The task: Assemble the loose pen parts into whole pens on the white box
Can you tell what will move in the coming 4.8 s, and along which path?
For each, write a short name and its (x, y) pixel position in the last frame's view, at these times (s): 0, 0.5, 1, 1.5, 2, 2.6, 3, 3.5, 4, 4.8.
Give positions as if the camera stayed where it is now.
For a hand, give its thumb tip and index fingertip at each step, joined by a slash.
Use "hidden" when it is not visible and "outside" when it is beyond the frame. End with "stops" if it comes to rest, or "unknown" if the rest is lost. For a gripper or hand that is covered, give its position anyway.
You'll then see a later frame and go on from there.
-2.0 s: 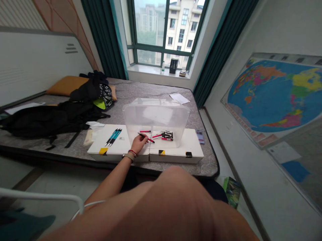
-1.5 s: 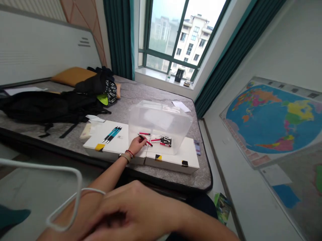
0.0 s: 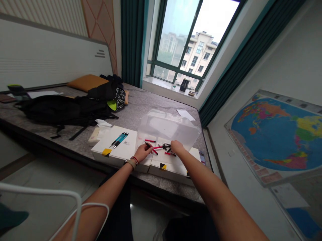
right hand: (172, 149)/(172, 146) (172, 147)/(172, 146) (171, 147)/(169, 146) (172, 149)/(172, 147) (172, 148)/(171, 146) (170, 150)/(171, 148) (164, 152)/(163, 152) (166, 151)/(165, 151) (167, 150)/(166, 151) (168, 147)/(164, 153)

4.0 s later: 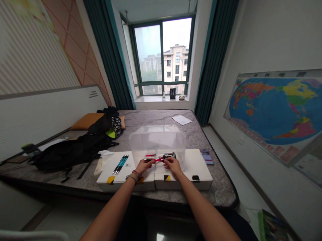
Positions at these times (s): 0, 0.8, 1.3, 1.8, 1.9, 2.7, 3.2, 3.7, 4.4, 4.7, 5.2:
red pen with black grip: (155, 161) (153, 160) (155, 159) (154, 160) (154, 160) (154, 161) (157, 163) (108, 183) (126, 164) stops
left hand: (154, 161)/(155, 161) (155, 162)/(156, 159) (154, 160)/(155, 158) (153, 160)/(153, 158) (153, 160)/(153, 158) (153, 162)/(153, 160) (156, 166)/(155, 164) (110, 188)/(107, 188) (124, 168)/(123, 168) (125, 165)/(123, 165) (126, 164)/(124, 164)

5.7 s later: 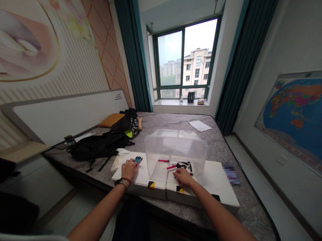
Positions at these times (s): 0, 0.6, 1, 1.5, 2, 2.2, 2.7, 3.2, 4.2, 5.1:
left hand: (138, 165)/(137, 165) (139, 163)/(137, 164) (138, 163)/(136, 165) (140, 163)/(138, 165) (137, 163)/(135, 164) (138, 163)/(138, 164) (137, 162)/(138, 163) (136, 163)/(137, 163) (163, 165)/(167, 161) (164, 162)/(168, 157)

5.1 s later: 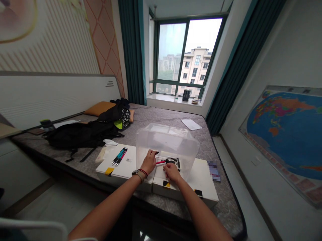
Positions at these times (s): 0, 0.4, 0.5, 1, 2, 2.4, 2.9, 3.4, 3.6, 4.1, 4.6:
red pen barrel: (155, 153) (154, 161) (154, 162) (156, 163) hidden hidden hidden hidden hidden hidden (157, 161)
left hand: (154, 157)/(158, 153) (155, 162)/(156, 162) (156, 164)/(156, 164) (156, 165)/(156, 165) (156, 165)/(156, 166) (156, 165)/(156, 166) (156, 165)/(156, 166) (158, 165)/(157, 165) (159, 165)/(158, 164) (160, 167)/(160, 164) (158, 168)/(163, 163)
right hand: (164, 166)/(164, 170) (163, 166)/(163, 171) (163, 166)/(164, 171) (162, 164)/(162, 167) (174, 155)/(172, 155) (171, 156)/(170, 155) (171, 155)/(169, 156) (180, 154)/(178, 152) (180, 155)/(178, 152) (178, 157)/(175, 154) (173, 164)/(171, 161)

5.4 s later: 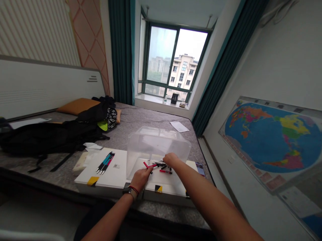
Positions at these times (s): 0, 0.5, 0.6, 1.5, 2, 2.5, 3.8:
red pen barrel: (146, 165) (144, 165) (144, 164) (140, 163) stops
left hand: (148, 173)/(153, 169) (147, 171)/(151, 166) (146, 171)/(150, 166) (148, 170)/(147, 168) (149, 169)/(147, 170) (147, 169)/(146, 169) (150, 169)/(149, 167)
right hand: (167, 162)/(166, 162) (159, 163)/(161, 161) (157, 163)/(158, 162) (159, 163)/(158, 162) (163, 161)/(160, 159) (150, 158)/(149, 159) (152, 164)/(151, 162)

